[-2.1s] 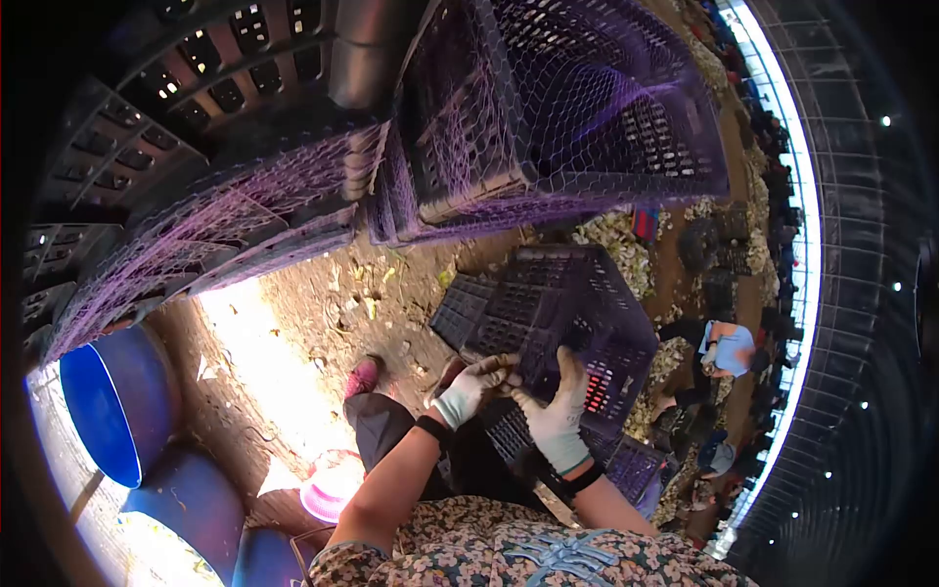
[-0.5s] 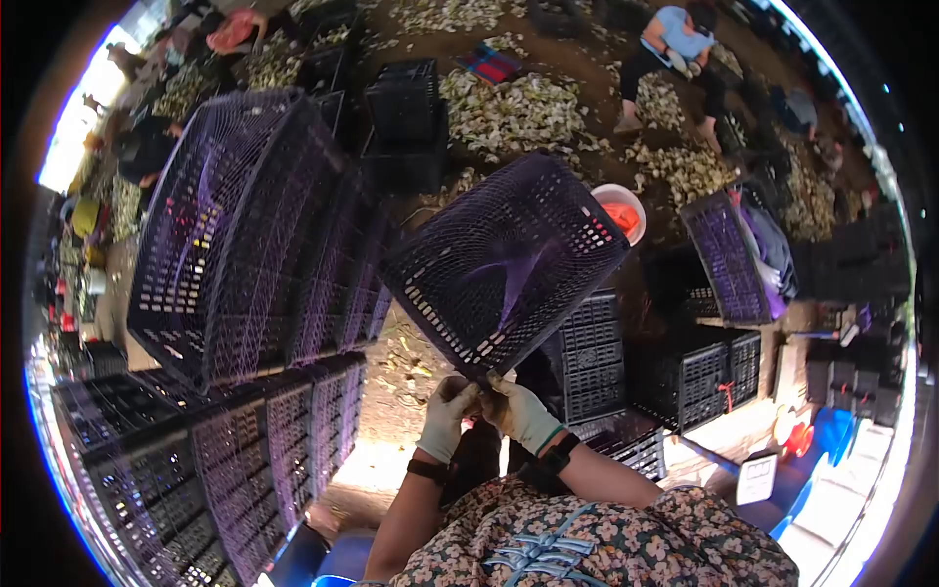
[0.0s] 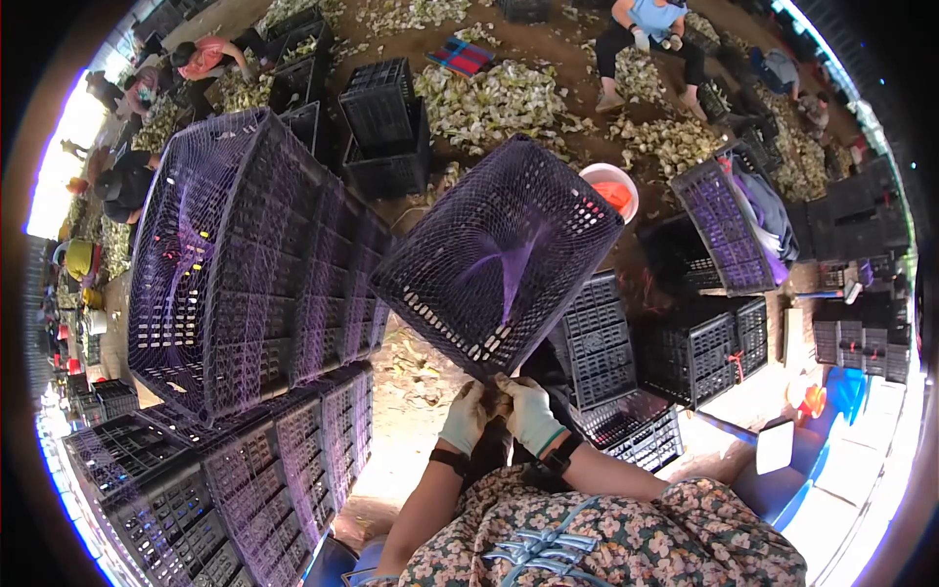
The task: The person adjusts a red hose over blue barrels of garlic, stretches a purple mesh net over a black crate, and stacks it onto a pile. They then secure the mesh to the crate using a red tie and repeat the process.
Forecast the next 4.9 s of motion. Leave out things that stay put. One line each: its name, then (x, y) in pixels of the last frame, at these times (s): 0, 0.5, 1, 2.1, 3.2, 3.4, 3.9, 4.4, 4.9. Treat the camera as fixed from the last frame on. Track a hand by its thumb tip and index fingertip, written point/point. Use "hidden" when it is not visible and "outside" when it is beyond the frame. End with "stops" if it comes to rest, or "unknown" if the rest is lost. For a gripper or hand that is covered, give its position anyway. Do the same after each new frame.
black crate covered with purple mesh: (499, 257) (498, 257) (500, 263) (502, 264) (471, 256) (470, 257) (476, 273) (501, 279) (501, 272)
left hand: (476, 381)/(490, 378) (477, 382)/(474, 377) (469, 382)/(497, 383) (474, 379)/(482, 369) (396, 344)/(402, 342) (401, 341)/(403, 338) (376, 339)/(378, 333) (359, 351)/(375, 350) (391, 342)/(401, 352)
right hand: (499, 376)/(502, 380) (496, 382)/(488, 385) (496, 392)/(493, 392) (491, 400)/(488, 396) (612, 293)/(603, 289) (616, 276)/(608, 282) (613, 262)/(604, 263) (617, 273)/(601, 266) (619, 281)/(607, 281)

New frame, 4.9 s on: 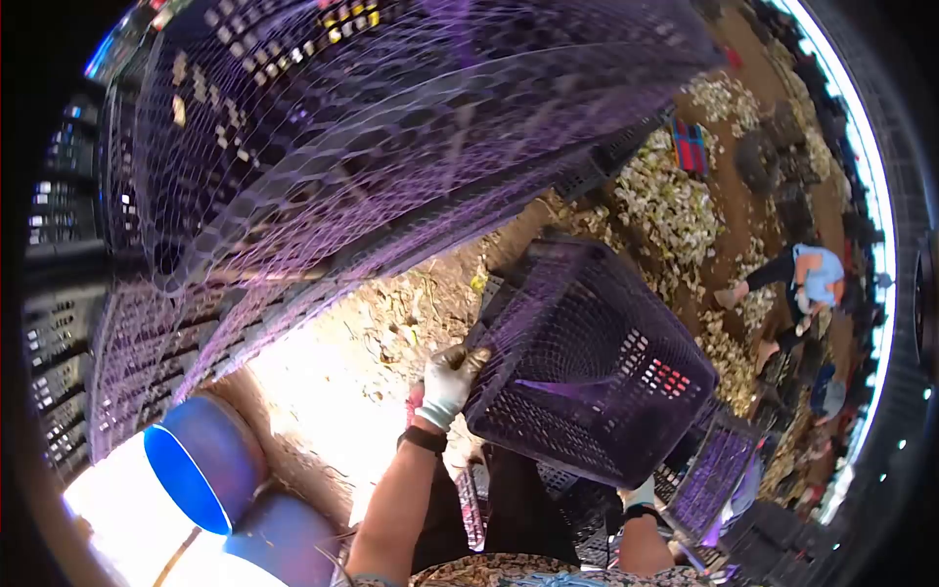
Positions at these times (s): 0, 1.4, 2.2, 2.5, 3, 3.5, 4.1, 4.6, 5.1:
black crate covered with purple mesh: (590, 364) (578, 383) hidden hidden hidden hidden hidden hidden hidden
empty black plastic crate: (561, 450) (561, 450) (561, 450) (561, 450) (561, 450) (561, 450) (561, 450) (561, 450) (541, 439)
left hand: (479, 348)/(473, 363) (485, 320)/(471, 295) unknown
right hand: (645, 457)/(636, 446) (690, 440)/(669, 425) unknown

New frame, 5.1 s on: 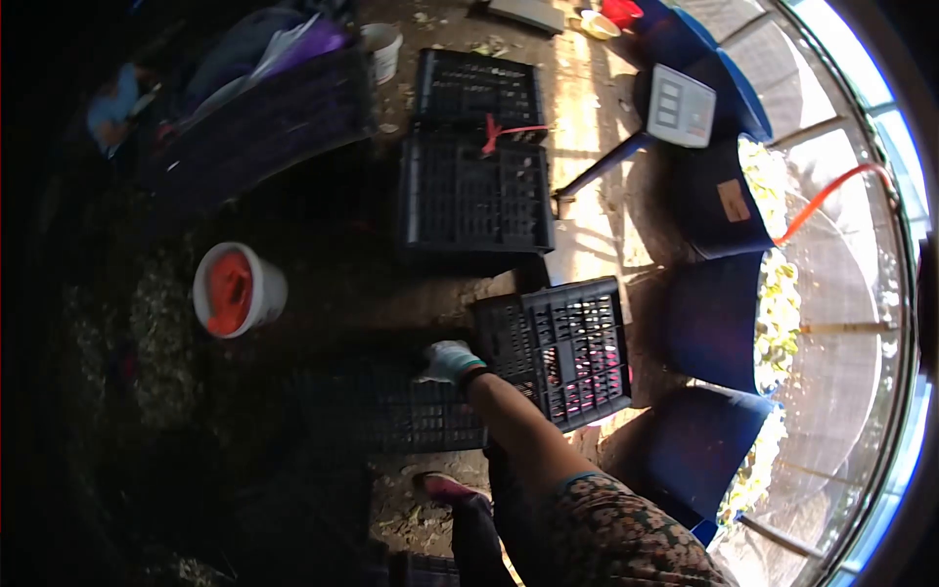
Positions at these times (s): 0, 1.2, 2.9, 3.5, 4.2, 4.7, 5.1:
empty black plastic crate: (393, 408) outside (264, 532) stops
purple mesh net: hidden hidden (165, 117) (144, 143) hidden hidden hidden
left hand: outside/(447, 579) outside unknown

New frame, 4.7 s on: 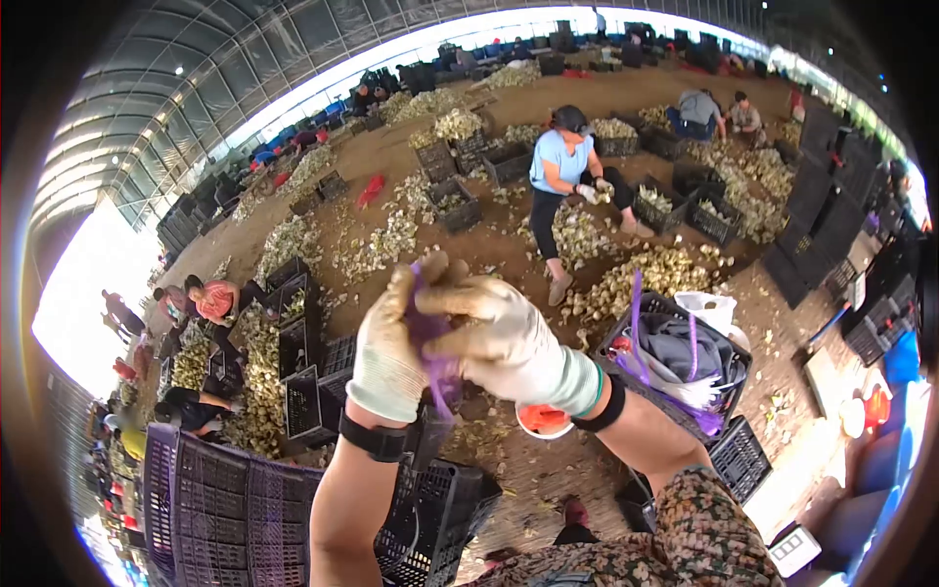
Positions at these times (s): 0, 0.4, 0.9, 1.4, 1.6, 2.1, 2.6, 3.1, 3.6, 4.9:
purple mesh net: (431, 345) (345, 433) (484, 429) (620, 406) (641, 467) (542, 412) (327, 385) (242, 468) (296, 515) (399, 530)
left hand: (395, 268)/(441, 262) (252, 467)/(249, 434) unknown
right hand: (448, 366)/(435, 346) (263, 458)/(263, 441) unknown

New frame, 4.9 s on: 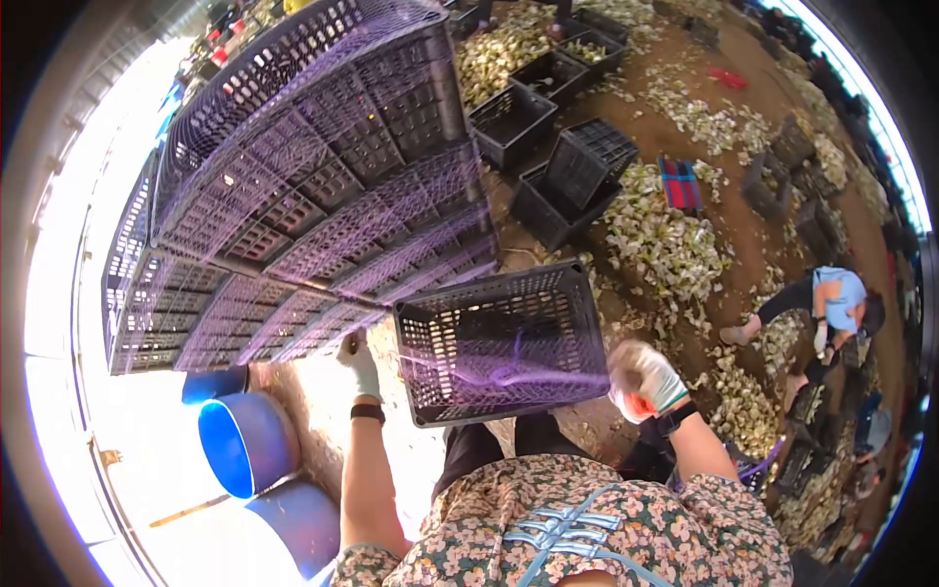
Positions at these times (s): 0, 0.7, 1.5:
purple mesh net: (506, 374) (495, 321) (486, 346)
left hand: (361, 331)/(365, 337) (377, 326)/(383, 341) (407, 398)/(423, 390)
right hand: (627, 356)/(618, 360) (613, 301)/(606, 306) (610, 361)/(595, 359)

